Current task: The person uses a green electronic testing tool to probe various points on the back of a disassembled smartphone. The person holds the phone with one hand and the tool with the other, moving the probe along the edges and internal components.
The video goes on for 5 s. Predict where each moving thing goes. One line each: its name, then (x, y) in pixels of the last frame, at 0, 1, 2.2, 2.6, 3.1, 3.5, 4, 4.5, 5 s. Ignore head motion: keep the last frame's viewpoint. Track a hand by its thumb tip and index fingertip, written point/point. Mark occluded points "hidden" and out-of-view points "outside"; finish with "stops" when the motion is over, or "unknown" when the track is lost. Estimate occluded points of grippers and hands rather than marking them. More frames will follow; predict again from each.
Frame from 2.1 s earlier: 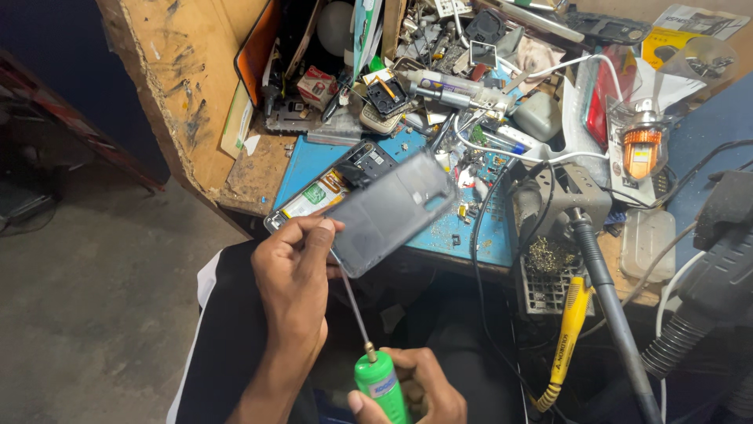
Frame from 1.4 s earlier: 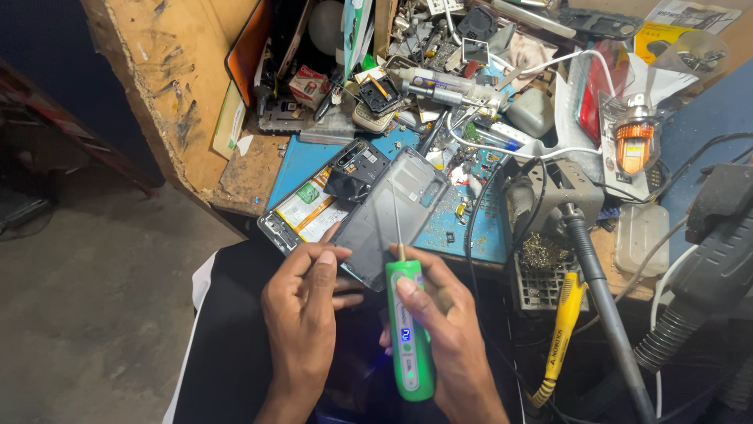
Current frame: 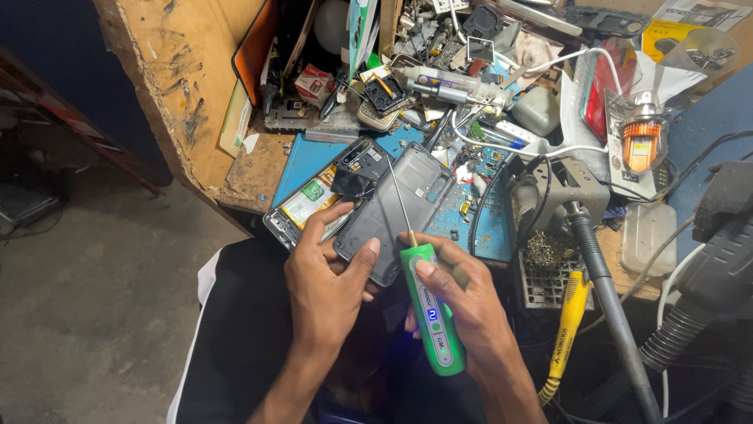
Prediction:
green electronic probe tool: (431, 306) (435, 336) (431, 336) (431, 330) (427, 331) (428, 331) (412, 361) (393, 355) (390, 359)
dark gray phone back cover: (394, 213) (379, 207) (380, 206) (381, 204) (382, 204) (384, 204) (390, 207) (398, 209) (398, 210)
left hand: (374, 243)/(348, 208) (363, 244)/(342, 219) (377, 242)/(345, 219) (379, 243)/(346, 220) (380, 243)/(350, 220) (382, 242)/(354, 223) (367, 232)/(357, 206) (365, 226)/(362, 231) (352, 211)/(355, 218)
right hand: (419, 267)/(404, 240) (443, 279)/(425, 292) (445, 279)/(429, 293) (443, 273)/(426, 288) (439, 274)/(423, 289) (443, 275)/(427, 288) (392, 329)/(415, 304) (367, 352)/(401, 312) (361, 366)/(396, 330)

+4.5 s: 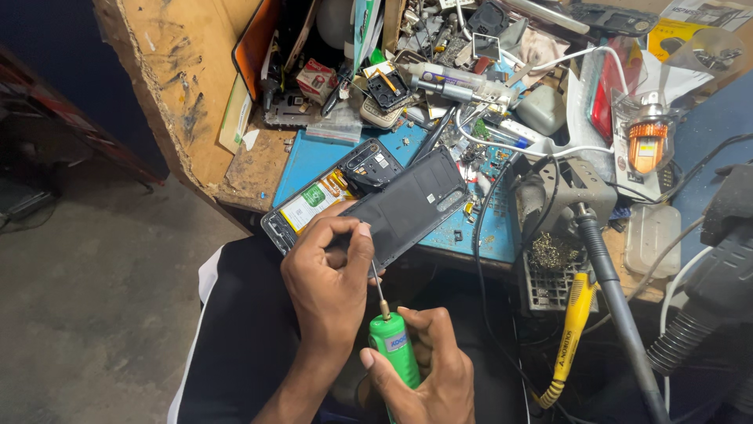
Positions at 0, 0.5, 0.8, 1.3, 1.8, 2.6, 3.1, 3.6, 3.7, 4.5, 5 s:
green electronic probe tool: (394, 356) (390, 360) (420, 371) (423, 324) (435, 317) (422, 323) (413, 325) (429, 342) (430, 345) (438, 335) (438, 330)
dark gray phone back cover: (400, 208) (399, 209) (397, 207) (401, 225) (401, 225) (383, 232) (378, 232) (362, 227) stops
left hand: (366, 226)/(363, 230) (353, 211)/(356, 217) (339, 205)/(347, 222) (346, 254)/(343, 249) (366, 311)/(346, 302) (311, 256)/(306, 232) (312, 240)/(326, 226) (344, 245)/(324, 222) (345, 245)/(325, 221) (342, 247)/(330, 210) (341, 246)/(330, 211)
right hand: (367, 353)/(402, 312) (362, 367)/(396, 330) (407, 340)/(419, 299) (412, 284)/(397, 250) (424, 279)/(404, 245) (410, 287)/(389, 255) (402, 288)/(380, 255) (428, 290)/(425, 253) (430, 293)/(434, 250) (440, 278)/(429, 281) (441, 272)/(425, 281)

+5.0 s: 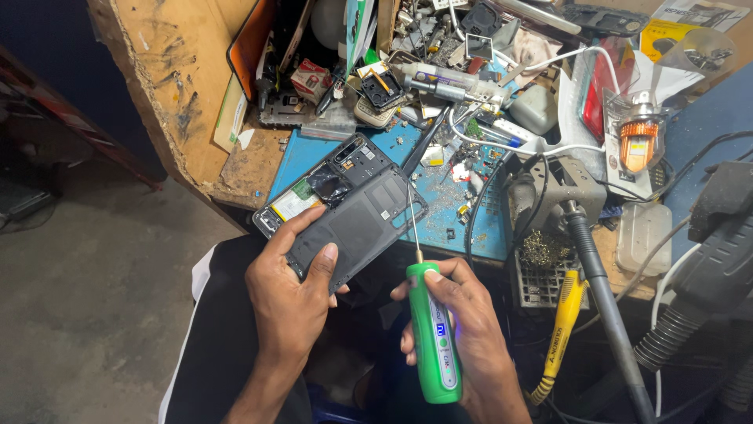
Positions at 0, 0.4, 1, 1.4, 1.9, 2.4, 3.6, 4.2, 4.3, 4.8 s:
green electronic probe tool: (433, 329) (433, 323) (432, 322) (432, 321) (432, 320) (431, 318) stops
right hand: (436, 271)/(421, 280) (437, 267)/(420, 277) (436, 264)/(419, 274) (436, 264)/(419, 274) (435, 263)/(420, 274) (433, 262)/(419, 272) stops

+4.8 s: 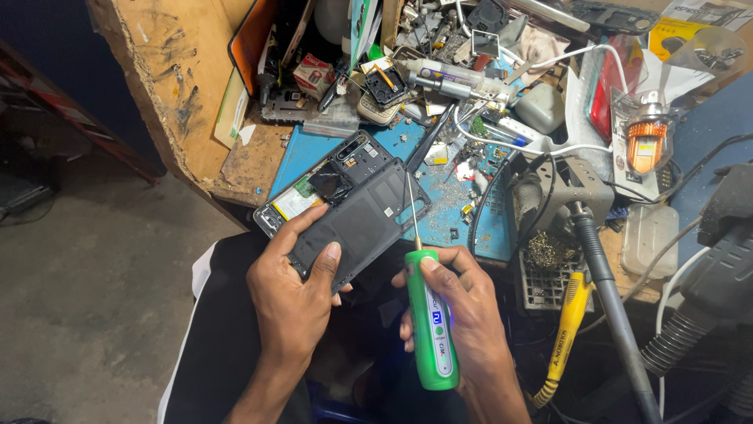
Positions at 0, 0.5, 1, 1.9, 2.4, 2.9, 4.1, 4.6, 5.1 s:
green electronic probe tool: (432, 316) (435, 320) (430, 315) (424, 313) (427, 311) (425, 309) (420, 307) stops
right hand: (433, 260)/(423, 268) (435, 262)/(424, 271) (431, 259)/(421, 268) (422, 257)/(415, 265) (426, 255)/(418, 264) (423, 253)/(416, 259) (418, 252)/(414, 256) stops

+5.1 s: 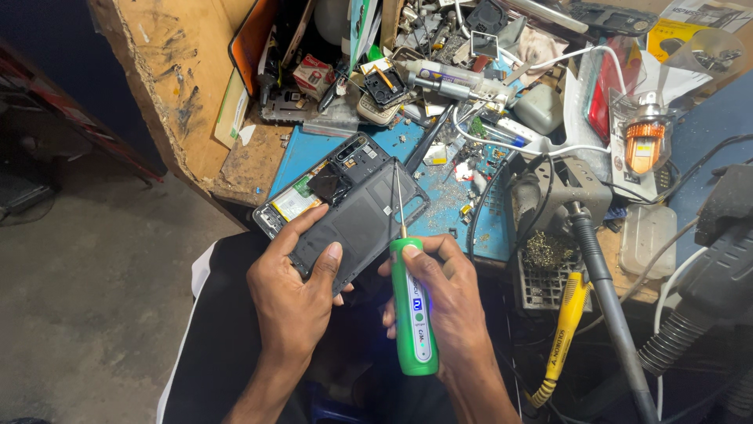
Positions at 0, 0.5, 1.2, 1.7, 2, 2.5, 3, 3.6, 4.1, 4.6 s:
green electronic probe tool: (413, 303) (415, 303) (415, 308) (412, 300) (412, 300) (412, 297) (419, 302) (414, 313) (423, 328) (419, 333)
left hand: (344, 245)/(329, 209) (343, 245)/(329, 209) (342, 246)/(328, 207) (343, 244)/(329, 208) (343, 245)/(328, 208) (344, 244)/(327, 207) (342, 239)/(320, 204) (313, 244)/(285, 212) (380, 187)/(374, 162) (395, 173)/(373, 141)
right hand: (413, 247)/(407, 253) (412, 247)/(409, 253) (409, 252)/(407, 257) (411, 245)/(406, 249) (412, 245)/(407, 248) (419, 240)/(408, 244) (421, 252)/(412, 245) (409, 268)/(407, 254) (416, 284)/(417, 265) (410, 297)/(411, 269)

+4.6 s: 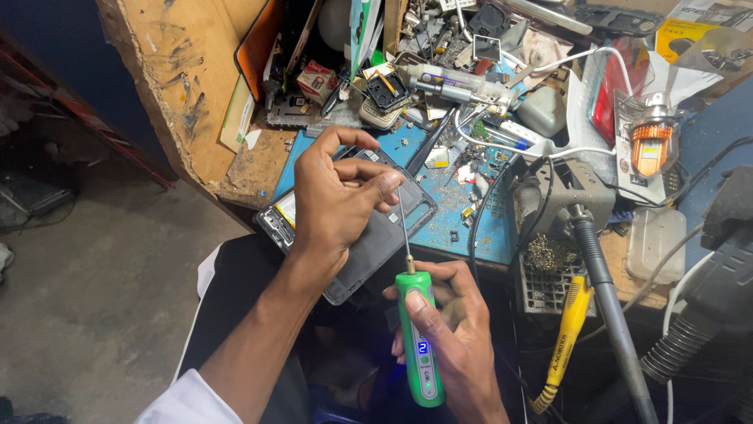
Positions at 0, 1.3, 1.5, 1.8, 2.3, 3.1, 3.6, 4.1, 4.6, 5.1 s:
green electronic probe tool: (420, 336) (459, 332) (439, 340) (405, 336) (398, 323) (440, 345) (443, 348) (442, 356) (433, 365) (415, 374)
dark gray phone back cover: (371, 234) (371, 234) (371, 234) (371, 234) (355, 236) (356, 220) stops
left hand: (397, 177)/(375, 146) (401, 280)/(404, 249) (334, 222)/(326, 219) (307, 242)/(286, 223) (331, 261)/(301, 250) (331, 247)/(315, 224) stops
right hand: (410, 299)/(413, 272) (471, 293)/(472, 266) (441, 293)/(444, 272) (395, 291)/(404, 258) (388, 277)/(397, 241) (447, 286)/(430, 280) (451, 289)/(433, 288) (446, 298)/(438, 285) (434, 306)/(426, 303) (418, 315)/(414, 305)

